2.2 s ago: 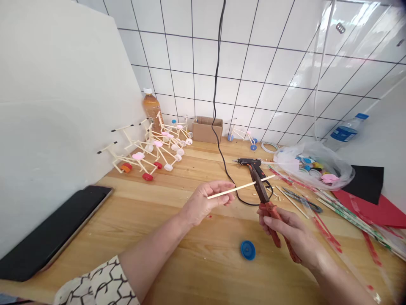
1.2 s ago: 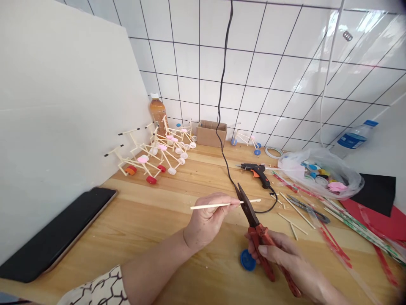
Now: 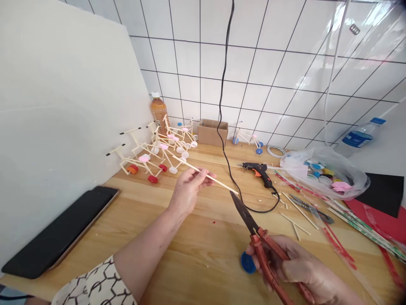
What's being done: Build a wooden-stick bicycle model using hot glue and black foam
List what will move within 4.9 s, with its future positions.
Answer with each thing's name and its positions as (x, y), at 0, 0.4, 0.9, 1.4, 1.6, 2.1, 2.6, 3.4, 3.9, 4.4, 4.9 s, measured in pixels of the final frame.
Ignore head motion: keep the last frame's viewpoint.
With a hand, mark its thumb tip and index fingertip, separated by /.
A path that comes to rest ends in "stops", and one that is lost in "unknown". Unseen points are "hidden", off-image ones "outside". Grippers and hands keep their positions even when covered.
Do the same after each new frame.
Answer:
red-handled pliers: (258, 236) (262, 227) (259, 223) (263, 219) (266, 221) (260, 220) (258, 224) (257, 224) (260, 222) (256, 225) (254, 225)
wooden stick: (204, 175) (204, 173) (213, 191) (216, 199) (218, 201) (221, 199) (230, 199) (235, 203) stops
left hand: (209, 171)/(208, 173) (204, 168)/(203, 171) (219, 180)/(222, 184) (225, 188)/(228, 196) (227, 190)/(228, 199) (229, 192)/(229, 201) (233, 198)/(234, 208) (239, 204)/(241, 213) (236, 203)/(240, 211) (237, 203)/(238, 213) (238, 205)/(238, 215)
right hand: (282, 283)/(253, 254) (282, 268)/(258, 241) (276, 256)/(260, 239) (277, 252)/(264, 234) (287, 261)/(267, 236) (282, 259)/(260, 229) (284, 263)/(257, 228) (282, 263)/(257, 231) (282, 260)/(259, 228) (279, 264)/(255, 230) (270, 255)/(253, 231)

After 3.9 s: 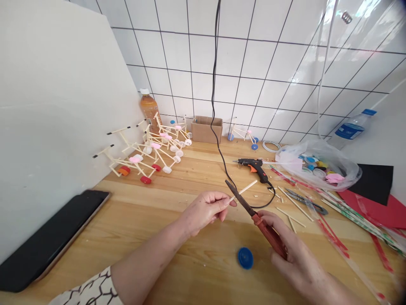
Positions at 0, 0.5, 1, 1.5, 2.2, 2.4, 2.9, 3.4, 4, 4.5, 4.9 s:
red-handled pliers: (256, 218) (252, 220) (250, 221) (250, 220) (250, 226) (250, 229) (251, 226) (251, 227) (250, 225) (251, 222) (260, 206)
wooden stick: (231, 199) (229, 201) (229, 202) (229, 203) (230, 209) (231, 212) (234, 211) (234, 211) (232, 212) (228, 214) (217, 222)
left hand: (231, 200)/(235, 208) (232, 200)/(234, 210) (233, 202)/(234, 212) (231, 202)/(234, 213) (231, 210)/(233, 220) (234, 213)/(235, 226) (235, 212)/(237, 228) (236, 212)/(235, 228) (234, 211)/(233, 227) (232, 212)/(233, 222) (235, 203)/(233, 203)
right hand: (278, 254)/(255, 224) (275, 258)/(251, 226) (267, 250)/(249, 227) (255, 238)/(247, 223) (258, 251)/(244, 233) (258, 252)/(244, 231) (255, 249)/(247, 239) (257, 248)/(250, 240) (263, 249)/(254, 240) (261, 249)/(252, 239) (257, 231)/(253, 220)

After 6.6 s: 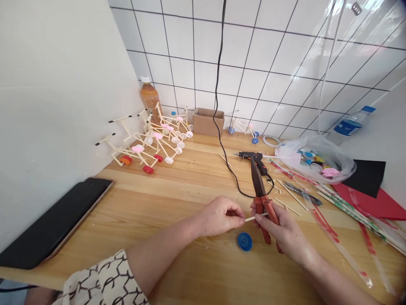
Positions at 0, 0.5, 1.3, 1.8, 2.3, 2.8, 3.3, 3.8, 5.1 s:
red-handled pliers: (261, 198) (263, 197) (266, 195) (261, 199) (254, 206) (254, 204) (253, 203) (253, 203) (249, 204)
wooden stick: (252, 219) (250, 218) (240, 192) (227, 178) (226, 177) (225, 176) (223, 174) (219, 174) (152, 171)
left hand: (245, 223)/(245, 228) (242, 222)/(242, 225) (238, 197)/(235, 202) (229, 182)/(227, 185) (227, 181)/(226, 184) (227, 181)/(225, 183) (226, 177)/(224, 181) (223, 175)/(221, 179) (154, 168)/(151, 171)
right hand: (254, 212)/(251, 207) (256, 210)/(253, 207) (260, 208)/(256, 202) (259, 219)/(253, 211) (264, 229)/(249, 211) (266, 225)/(259, 219) (267, 233)/(255, 216) (267, 233)/(255, 213) (261, 231)/(250, 215)

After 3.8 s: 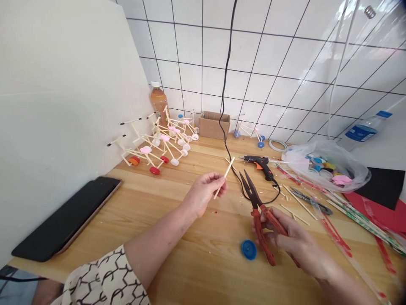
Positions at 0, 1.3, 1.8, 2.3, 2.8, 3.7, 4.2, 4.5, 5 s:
red-handled pliers: (259, 209) (255, 211) (255, 210) (255, 210) (255, 210) (254, 211) (256, 212) (257, 219) (253, 222)
wooden stick: (224, 178) (158, 172) (159, 172) (160, 171) (162, 171) (171, 168) (205, 167) (234, 180) (239, 189)
left hand: (228, 179)/(226, 183) (161, 169)/(158, 172) (162, 169)/(159, 173) (163, 169)/(159, 173) (164, 169)/(161, 172) (174, 168)/(173, 170) (208, 168)/(205, 170) (237, 180)/(235, 184) (245, 195)/(243, 200)
right hand: (273, 242)/(260, 220) (267, 239)/(255, 221) (267, 238)/(254, 222) (266, 237)/(254, 223) (265, 238)/(254, 222) (265, 238)/(255, 224) (273, 239)/(260, 225) (269, 233)/(268, 231) (248, 207)/(246, 206)

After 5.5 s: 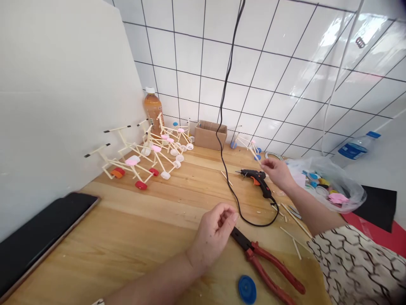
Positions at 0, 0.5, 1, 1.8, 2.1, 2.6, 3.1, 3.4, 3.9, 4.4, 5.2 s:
wooden stick: (256, 158) (263, 151) (261, 154) (258, 152) (257, 153) (255, 153) (252, 170) (248, 230) (250, 253) (240, 223) (222, 210)
left hand: (237, 215)/(238, 217) (237, 220)/(240, 220) (237, 222)/(240, 221) (237, 222)/(240, 221) (236, 222)/(239, 221) (236, 221)/(240, 222) (234, 219)/(238, 217) (242, 233)/(253, 226) (243, 249)/(249, 253) (237, 219)/(237, 226) (225, 203)/(225, 205)
right hand: (261, 166)/(259, 168) (265, 154)/(262, 154) (262, 156)/(260, 155) (260, 156)/(259, 156) (258, 156)/(259, 156) (256, 155)/(259, 157) (254, 175)/(256, 177) (250, 223)/(251, 227) (255, 248)/(251, 253) (258, 262)/(261, 240) (266, 267)/(266, 276)

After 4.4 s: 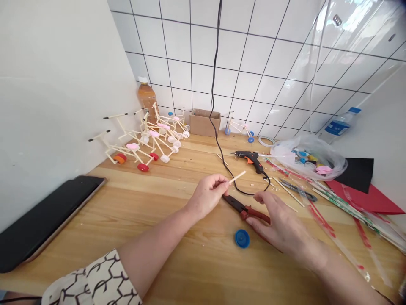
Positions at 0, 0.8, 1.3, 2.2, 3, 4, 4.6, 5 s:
red-handled pliers: (246, 212) (247, 209) (252, 197) (252, 201) (243, 211) stops
wooden stick: (232, 180) (216, 174) (215, 164) (213, 165) (213, 181) (199, 181) stops
short wooden stick piece: (223, 160) (223, 160) (223, 160) (223, 160) (223, 160) (238, 195) (238, 193) (234, 192)
left hand: (231, 183)/(231, 189) (220, 172)/(220, 174) (218, 168)/(218, 170) (215, 169)/(213, 173) (210, 181)/(213, 183) (234, 190)/(238, 187) (234, 191)/(230, 203) (225, 175)/(229, 185)
right hand: (250, 216)/(253, 200) (258, 221)/(257, 228) (258, 212)/(252, 213) (257, 219)/(248, 214) (237, 161)/(236, 164) (249, 197)/(248, 204) (243, 197)/(241, 199) (246, 192)/(248, 202)

